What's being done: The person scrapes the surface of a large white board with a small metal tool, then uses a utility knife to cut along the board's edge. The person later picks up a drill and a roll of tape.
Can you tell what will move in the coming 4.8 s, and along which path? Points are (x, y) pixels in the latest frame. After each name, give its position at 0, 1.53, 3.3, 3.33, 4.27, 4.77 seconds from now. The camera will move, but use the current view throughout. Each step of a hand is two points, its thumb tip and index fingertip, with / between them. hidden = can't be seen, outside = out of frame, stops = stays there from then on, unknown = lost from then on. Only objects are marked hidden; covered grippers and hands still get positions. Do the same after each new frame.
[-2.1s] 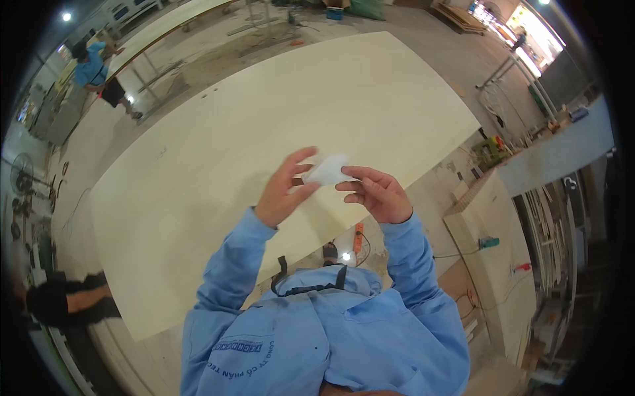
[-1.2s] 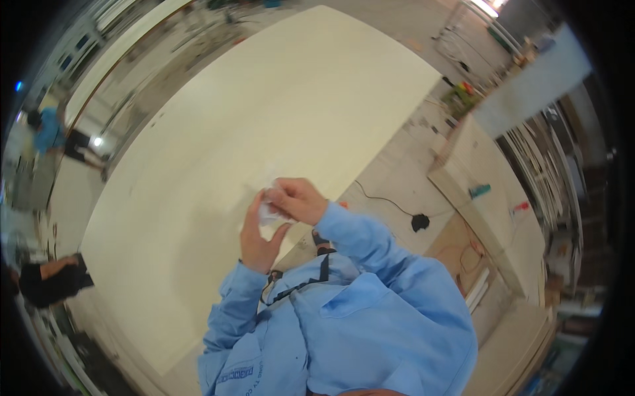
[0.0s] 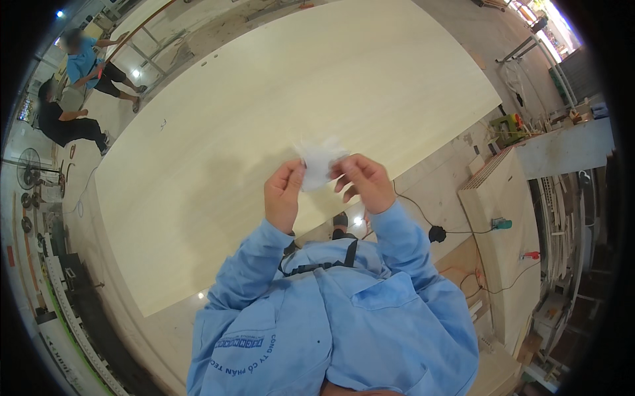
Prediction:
white face mask: (319, 163) (311, 164) outside outside (524, 338) (573, 252)
left hand: (303, 169)/(309, 164) (277, 152)/(283, 151) unknown
right hand: (342, 165)/(335, 166) (379, 174)/(385, 196) outside outside (536, 337)/(540, 333) unknown

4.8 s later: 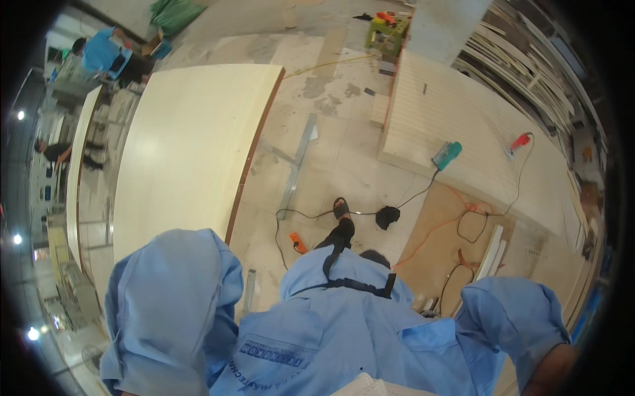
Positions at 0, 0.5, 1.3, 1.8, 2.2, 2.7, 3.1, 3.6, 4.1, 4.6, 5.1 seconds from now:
white face mask: outside (434, 103) hidden hidden hidden hidden hidden hidden hidden hidden hidden
small metal scraper blade: (425, 88) (425, 88) (425, 88) (440, 111) (431, 112) (397, 130) (383, 121) (360, 108) (334, 95) (320, 95) (287, 77)

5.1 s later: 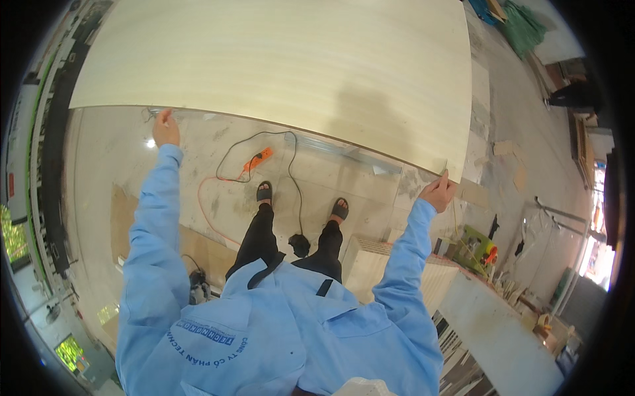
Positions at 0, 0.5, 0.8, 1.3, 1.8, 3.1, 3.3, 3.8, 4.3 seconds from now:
small metal scraper blade: (446, 170) (313, 132) (292, 129) (234, 122) (389, 159) (262, 128) (273, 128) (285, 126) (259, 121)
left hand: (169, 117)/(169, 110) (179, 80)/(175, 72) (180, 80)/(175, 71) (182, 78)/(176, 70) (185, 76)/(177, 65) (184, 76)/(176, 67) (185, 77)/(178, 67) (163, 75)/(164, 65) (161, 77)/(163, 67)
right hand: (439, 179)/(445, 171) (321, 144)/(322, 134) (297, 142)/(298, 135) (241, 133)/(238, 128) (386, 163)/(390, 165) (270, 137)/(271, 134) (279, 136)/(281, 132) (291, 141)/(295, 142) (263, 133)/(265, 132)

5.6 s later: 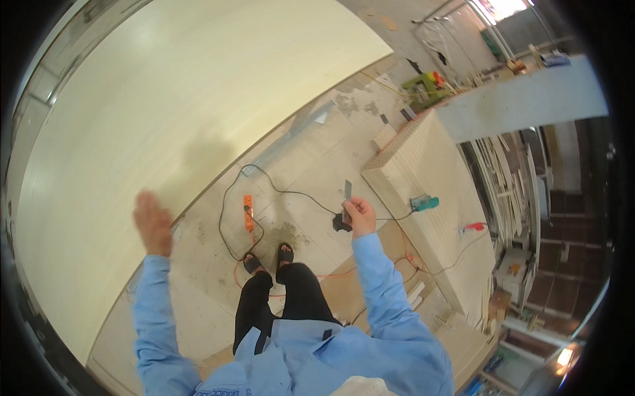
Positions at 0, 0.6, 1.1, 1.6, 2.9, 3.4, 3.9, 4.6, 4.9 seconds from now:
small metal scraper blade: (348, 190) (393, 64) (387, 53) (350, 80) (289, 121) (342, 80) (314, 93) (198, 199) (257, 134)
left hand: (163, 209)/(150, 190) (255, 137)/(258, 116) (253, 141)/(252, 122) (255, 143)/(255, 121) (113, 224)/(107, 220) (113, 228)/(107, 226) (116, 224)/(111, 223) (106, 258)/(100, 252) (107, 257)/(100, 252)
right hand: (345, 203)/(347, 200) (395, 72)/(395, 68) (389, 64)/(389, 57) (355, 87)/(351, 80) (294, 129)/(291, 124) (341, 90)/(342, 90) (313, 110)/(312, 103) (209, 213)/(203, 210) (259, 149)/(252, 142)

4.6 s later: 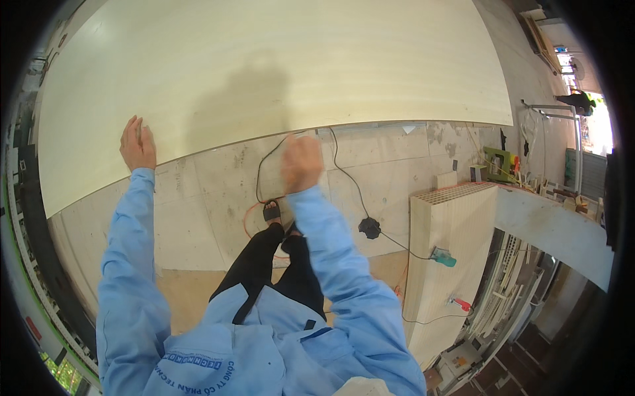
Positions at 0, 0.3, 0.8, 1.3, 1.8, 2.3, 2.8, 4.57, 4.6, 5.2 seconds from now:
small metal scraper blade: (290, 131) (387, 113) (379, 118) (394, 120) (376, 119) (369, 123) (310, 120) (144, 176) (157, 169) (170, 160)
left hand: (144, 128)/(141, 119) (146, 128)/(141, 119) (148, 128)/(142, 118) (146, 128)/(142, 117) (146, 127)/(142, 117) (151, 125)/(147, 115) (87, 150)/(89, 142) (85, 159)/(86, 156) stops
right hand: (291, 150)/(289, 144) (379, 127)/(379, 117) (368, 132)/(367, 131) (387, 129)/(390, 129) (362, 133)/(363, 127) (359, 134)/(357, 138) (305, 139)/(303, 134) (164, 178)/(163, 179) (164, 177)/(163, 176) (178, 171)/(173, 172)

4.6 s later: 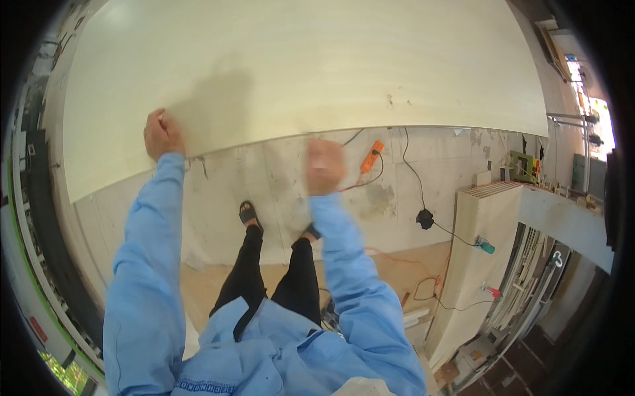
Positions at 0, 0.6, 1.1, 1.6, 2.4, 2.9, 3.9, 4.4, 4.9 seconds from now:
small metal scraper blade: (309, 134) (342, 125) (279, 131) (223, 147) (252, 143) (325, 126) (279, 117) (229, 131) (186, 147)
left hand: (165, 114)/(163, 111) (162, 111)/(161, 106) (150, 114)/(157, 107) (111, 143)/(111, 138) (112, 141)/(111, 137) (110, 140)/(110, 138) (98, 137)/(99, 135) (102, 138)/(102, 137) (109, 139)/(110, 137)
right hand: (318, 144)/(321, 142) (350, 138)/(348, 137) (288, 137)/(285, 134) (229, 159)/(227, 160) (249, 156)/(247, 160) (318, 138)/(319, 137) (276, 132)/(278, 129) (237, 147)/(233, 143) (203, 161)/(198, 152)

